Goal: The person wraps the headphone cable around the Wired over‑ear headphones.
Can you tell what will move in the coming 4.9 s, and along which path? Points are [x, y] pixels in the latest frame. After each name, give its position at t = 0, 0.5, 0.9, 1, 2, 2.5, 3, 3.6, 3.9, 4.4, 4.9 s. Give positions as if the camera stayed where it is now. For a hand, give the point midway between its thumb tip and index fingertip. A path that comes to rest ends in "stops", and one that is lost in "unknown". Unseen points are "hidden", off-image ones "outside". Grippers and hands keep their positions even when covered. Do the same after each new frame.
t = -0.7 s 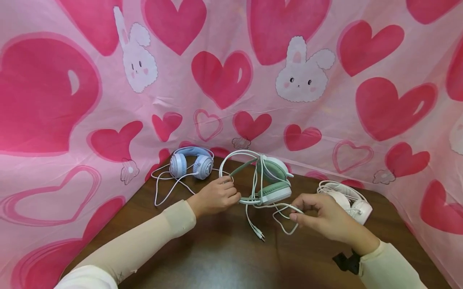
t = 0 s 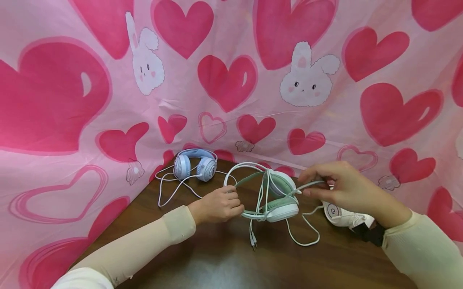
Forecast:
green and white wired headphones: [266, 193] [278, 209] [280, 217] [280, 218] [287, 224] [293, 212] [298, 198] [294, 173] [289, 169] [276, 164] [270, 164]
left hand: [241, 210] [244, 225] [241, 233] [240, 233] [241, 237] [246, 231] [252, 220] [257, 204] [258, 198] [254, 190] [252, 188]
right hand: [303, 191] [296, 172] [306, 173] stops

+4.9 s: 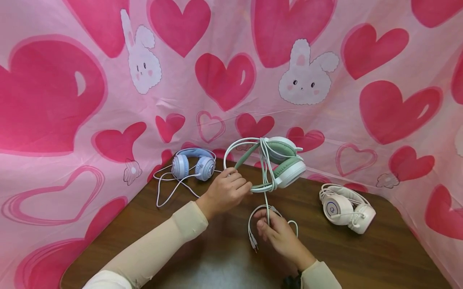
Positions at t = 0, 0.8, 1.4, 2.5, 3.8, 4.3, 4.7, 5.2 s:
green and white wired headphones: [269, 164] [263, 166] [257, 171] [257, 172] [258, 200] [261, 212] [269, 222] [276, 231]
left hand: [251, 188] [246, 187] [241, 189] [239, 191] [236, 215] [236, 224] [237, 235] [237, 242]
right hand: [255, 223] [261, 223] [272, 218] [298, 210] [299, 185] [300, 180] [302, 181] [303, 183]

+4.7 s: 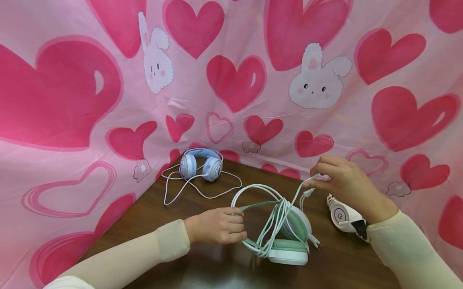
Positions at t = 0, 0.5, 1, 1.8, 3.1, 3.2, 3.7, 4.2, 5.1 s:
green and white wired headphones: [276, 226] [284, 235] [289, 236] [292, 236] [309, 198] [308, 191] [304, 171] [295, 162] [265, 143]
left hand: [244, 237] [244, 244] [245, 247] [246, 251] [268, 219] [269, 215] [271, 194] [267, 185] [247, 165]
right hand: [312, 185] [313, 187] [312, 186] [305, 189] [286, 191] [285, 193] [278, 197] [274, 198] [256, 203]

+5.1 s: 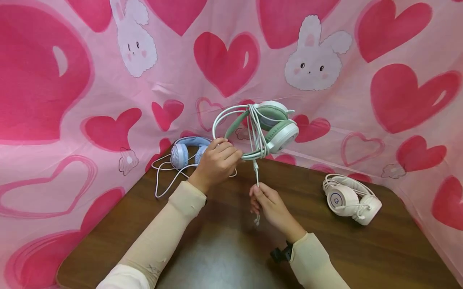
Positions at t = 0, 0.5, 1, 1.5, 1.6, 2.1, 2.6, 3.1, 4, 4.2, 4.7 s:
green and white wired headphones: [260, 130] [246, 123] [255, 134] [269, 151] [272, 156] [283, 173] [300, 190] [306, 204] [304, 211] [303, 210] [299, 210]
left hand: [242, 155] [233, 148] [239, 154] [251, 167] [254, 171] [262, 185] [271, 201] [273, 210] stops
right hand: [252, 194] [250, 199] [275, 196] [301, 197] [307, 197] [327, 193] [354, 187] [342, 182] [329, 183] [325, 184] [314, 185]

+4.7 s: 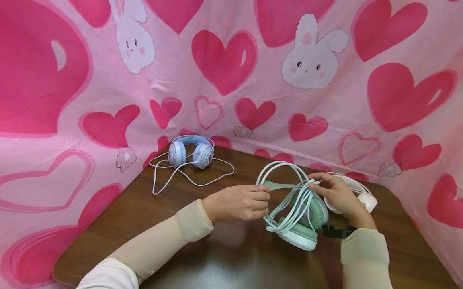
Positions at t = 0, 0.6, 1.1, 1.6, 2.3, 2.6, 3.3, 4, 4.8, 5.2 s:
green and white wired headphones: [294, 206] [282, 207] [284, 195] [282, 187] [287, 177] [282, 176] [275, 172] [273, 175] [272, 178] [271, 179]
left hand: [266, 209] [249, 200] [250, 181] [249, 170] [255, 166] [260, 166] [259, 164] [259, 167] [259, 168] [254, 168]
right hand: [310, 183] [299, 183] [306, 179] [311, 174] [317, 174] [310, 174] [298, 170] [295, 174] [292, 178] [292, 179]

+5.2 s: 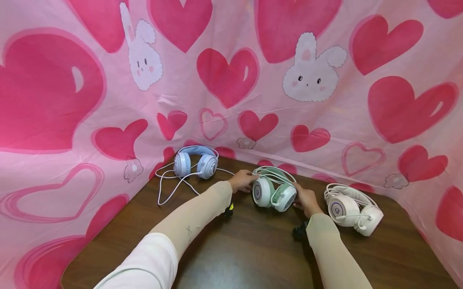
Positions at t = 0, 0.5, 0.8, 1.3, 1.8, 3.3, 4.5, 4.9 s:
light blue wired headphones: [196, 162] [196, 162] [196, 162] [196, 162] [196, 162] [201, 162] [210, 157] [220, 159]
left hand: [257, 178] [245, 178] [234, 170] [217, 160] [192, 147] [186, 159] [193, 153] [203, 157]
right hand: [294, 188] [295, 189] [297, 189] [297, 191] [297, 190] [297, 189] [307, 188] [310, 183]

